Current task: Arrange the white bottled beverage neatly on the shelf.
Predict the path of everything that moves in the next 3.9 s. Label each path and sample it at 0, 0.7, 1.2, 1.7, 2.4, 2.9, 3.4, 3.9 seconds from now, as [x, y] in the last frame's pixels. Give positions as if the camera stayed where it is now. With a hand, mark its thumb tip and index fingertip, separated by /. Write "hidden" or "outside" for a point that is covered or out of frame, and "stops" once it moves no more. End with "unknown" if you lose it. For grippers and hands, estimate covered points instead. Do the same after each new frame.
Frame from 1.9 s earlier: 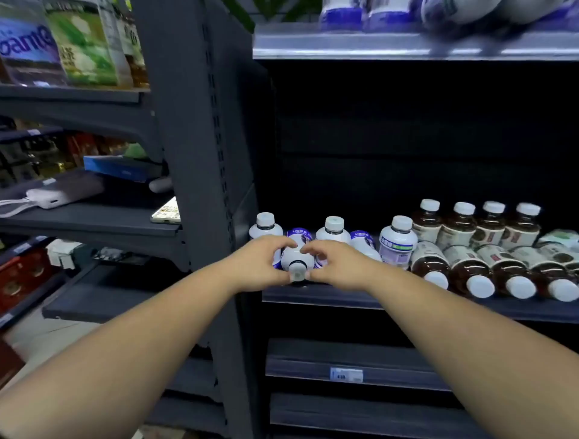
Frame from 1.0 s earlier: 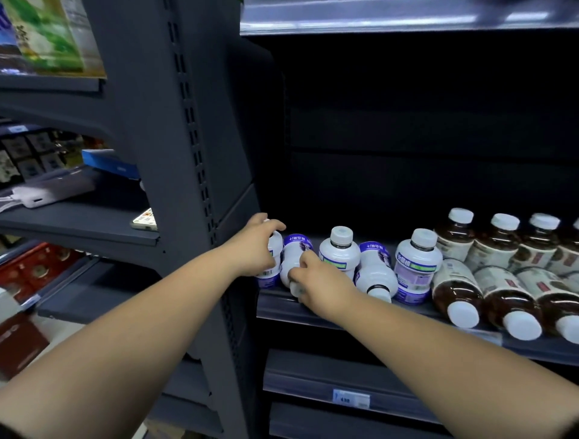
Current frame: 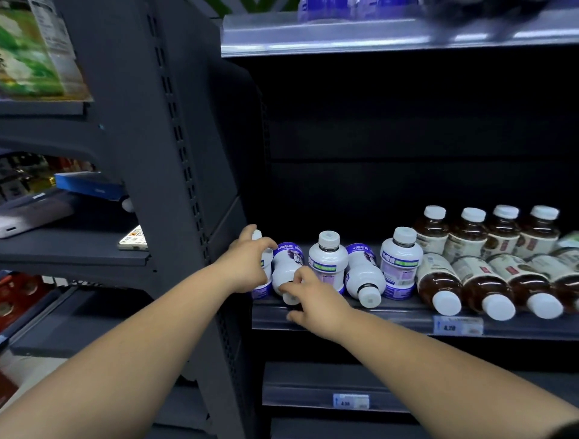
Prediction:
left hand: [261, 274]/[276, 246] [251, 241]/[266, 228] [262, 238]/[267, 230] [262, 241]/[270, 225] [266, 241]/[264, 228] [262, 240]/[263, 219] [269, 238]/[262, 232] [282, 237]/[280, 220]
right hand: [288, 312]/[281, 289] [296, 252]/[276, 241] [293, 244]/[285, 233] [284, 246]/[283, 234] [286, 247]/[284, 233] [292, 249]/[278, 236] [289, 246]/[282, 233] [317, 237]/[318, 219]

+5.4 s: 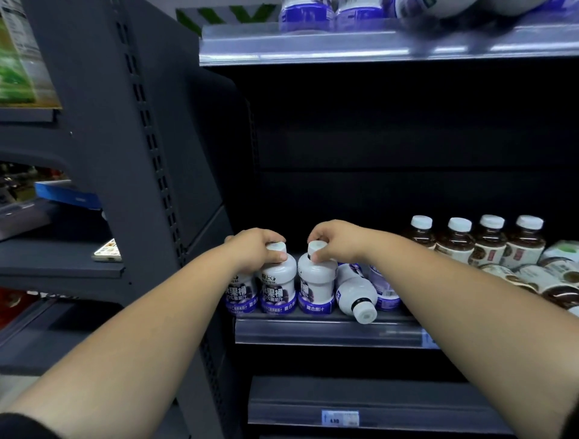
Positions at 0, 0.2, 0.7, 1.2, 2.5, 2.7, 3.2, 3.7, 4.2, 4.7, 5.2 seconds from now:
white bottle with purple label: [279, 281] [278, 281] [278, 282] [268, 260] stops
white bottle with purple label: [384, 290] [384, 290] [384, 290] [384, 290] [384, 290] [384, 290] [384, 290] [390, 268] [398, 274] [402, 283] [399, 284]
left hand: [293, 255]/[289, 237] [291, 257]/[288, 238] [287, 252]/[288, 239] [337, 261]/[343, 242] [325, 258]/[328, 242] [324, 257]/[328, 242] [323, 259]/[327, 242] [355, 256]/[355, 231] [368, 262]/[369, 242] [369, 259]/[368, 240] [371, 258]/[368, 241]
right hand: [311, 259]/[306, 245] [308, 257]/[306, 244] [311, 257]/[304, 242] [375, 301]/[370, 292] [378, 256]/[349, 254] [351, 261]/[344, 246] [352, 257]/[347, 243] [386, 242]/[377, 220] [399, 254]/[391, 245] [391, 259]/[399, 255] [399, 260]/[387, 245]

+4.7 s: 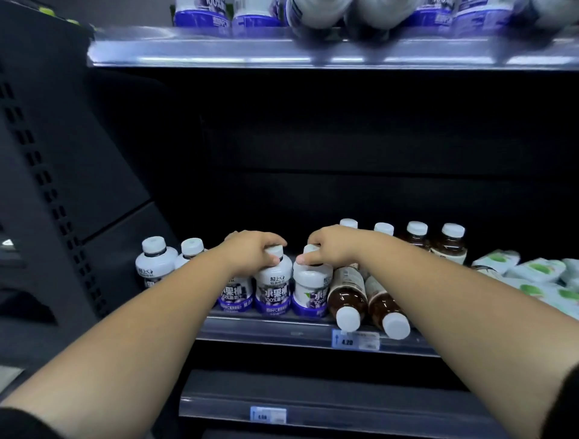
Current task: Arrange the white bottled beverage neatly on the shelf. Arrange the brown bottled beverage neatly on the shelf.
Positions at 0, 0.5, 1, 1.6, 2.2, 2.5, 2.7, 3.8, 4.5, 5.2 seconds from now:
white bottle with purple label: [273, 282] [271, 282] [266, 283] [298, 289] stops
brown drink bottle with white cap: [348, 224] [348, 224] [348, 224] [348, 224] [366, 248] [358, 246] [362, 246] [383, 243] stops
brown drink bottle with white cap: [384, 230] [384, 230] [384, 230] [384, 230] [389, 251] [383, 254] [385, 253] [392, 249] [397, 247] [405, 247]
brown drink bottle with white cap: [416, 235] [416, 235] [416, 235] [416, 235] [416, 235] [416, 235] [416, 235] [430, 247] [448, 240] [460, 245]
brown drink bottle with white cap: [450, 244] [450, 244] [450, 244] [450, 244] [450, 244] [450, 244] [450, 244] [450, 244] [450, 244] [463, 250]
left hand: [281, 259]/[286, 241] [282, 258]/[285, 242] [278, 259]/[288, 249] [342, 237]/[343, 221] [362, 232]/[356, 217] [355, 232]/[353, 218] [352, 233]/[360, 224] [392, 237]/[388, 223] stops
right hand: [298, 260]/[312, 257] [306, 261]/[303, 246] [305, 260]/[303, 245] [374, 243]/[370, 227] [394, 236]/[380, 218] [382, 236]/[368, 220] [378, 235]/[373, 221] [408, 234]/[405, 222] [418, 235]/[408, 215] [442, 236]/[432, 227]

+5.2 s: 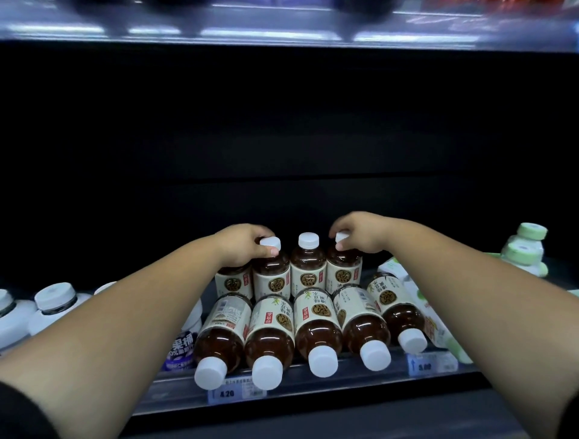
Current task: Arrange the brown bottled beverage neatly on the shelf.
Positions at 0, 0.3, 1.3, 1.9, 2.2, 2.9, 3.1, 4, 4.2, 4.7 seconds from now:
brown drink bottle with white cap: [233, 281] [233, 281] [233, 281] [233, 281] [233, 281] [233, 281] [223, 258] stops
brown drink bottle with white cap: [271, 272] [272, 275] [230, 315] [230, 315] [230, 315] [248, 268] [257, 258] [271, 254] stops
brown drink bottle with white cap: [344, 265] [345, 269] [327, 305] stops
brown drink bottle with white cap: [222, 337] [222, 337] [225, 333] [221, 323] [223, 324] [221, 322] [231, 337] stops
brown drink bottle with white cap: [270, 338] [270, 338] [268, 336] [272, 317] [272, 318] [276, 324] stops
left hand: [278, 251]/[277, 238] [278, 251]/[278, 239] [212, 376]/[222, 369] [234, 289]/[229, 273] [230, 295]/[230, 271] [231, 285]/[223, 266] [230, 248]/[226, 231] [256, 258]/[260, 237] [310, 324]/[313, 290] [317, 372]/[336, 357]
right hand: [336, 246]/[329, 236] [334, 247]/[328, 232] [272, 392]/[248, 364] [269, 289]/[263, 280] [263, 289]/[252, 272] [262, 254]/[258, 243] [267, 245]/[263, 224] [290, 267]/[281, 248] [333, 312]/[323, 290] [383, 384]/[373, 348]

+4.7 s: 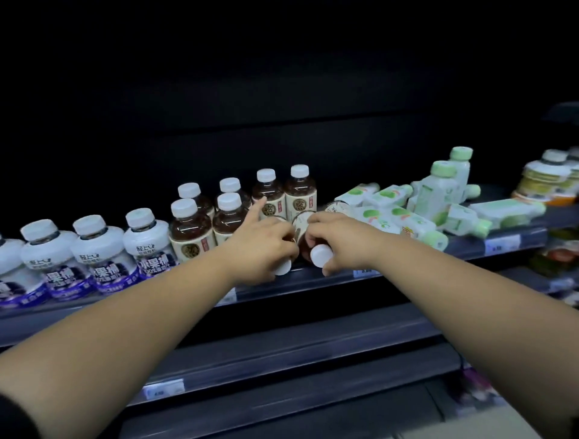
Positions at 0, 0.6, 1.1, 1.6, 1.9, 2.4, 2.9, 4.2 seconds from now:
brown drink bottle with white cap: [280, 246] [276, 229] [275, 231] [276, 233] [276, 232] [273, 238] stops
brown drink bottle with white cap: [312, 239] [315, 223] [313, 223] [313, 223] [314, 222] [315, 228] [317, 227] [322, 216]
brown drink bottle with white cap: [348, 235] [348, 235] [348, 235] [348, 235] [348, 235] [346, 231] [356, 213] [351, 219]
left hand: [272, 273]/[288, 261] [289, 197]/[277, 192] [285, 201]/[282, 190] [286, 200]/[284, 191] [290, 199]/[290, 185] [324, 199]/[331, 185] [322, 200]/[330, 185] [320, 172]/[317, 168]
right hand: [325, 277]/[316, 250] [308, 198]/[305, 190] [301, 197]/[301, 185] [310, 198]/[297, 186] [319, 209]/[312, 176] [349, 264]/[359, 236] [367, 216]/[367, 192] [341, 184]/[335, 181]

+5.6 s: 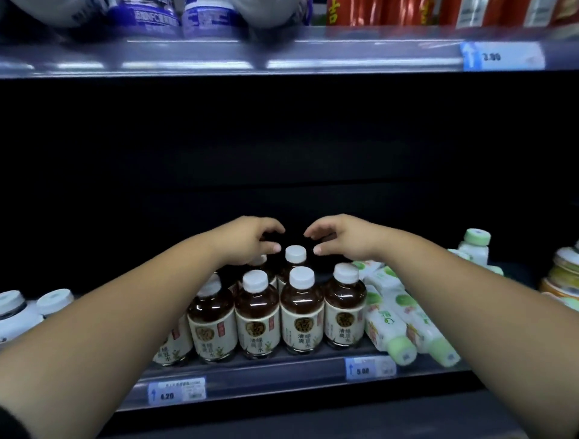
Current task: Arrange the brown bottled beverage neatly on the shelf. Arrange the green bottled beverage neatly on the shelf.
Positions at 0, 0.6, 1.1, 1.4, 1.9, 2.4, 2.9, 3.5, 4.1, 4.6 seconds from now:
white bottle with green cap: [458, 256] [458, 256] [458, 300] [470, 301] [454, 292] stops
white bottle with green cap: [361, 268] [361, 268] [361, 268] [361, 268] [361, 268] [357, 271] [354, 273] [351, 258] [371, 260] [385, 258]
white bottle with green cap: [396, 274] [396, 274] [396, 274] [396, 274] [396, 274] [391, 274] [391, 276] [389, 261] [397, 257] [414, 255]
left hand: [280, 248]/[286, 229] [423, 274]/[419, 253] [427, 280]/[421, 262] [401, 270]/[397, 252] [375, 256]/[378, 241] [357, 265]/[358, 245] [362, 276]/[361, 254] [363, 272]/[355, 269] [380, 253]/[374, 236] [392, 244]/[388, 218]
right hand: [312, 252]/[303, 236] [453, 249]/[448, 233] [458, 293]/[450, 274] [487, 287]/[476, 276] [426, 258]/[426, 259] [414, 272]/[391, 259] [419, 282]/[395, 268] [411, 251]/[390, 236] [396, 238]/[378, 230] [414, 241]/[394, 224]

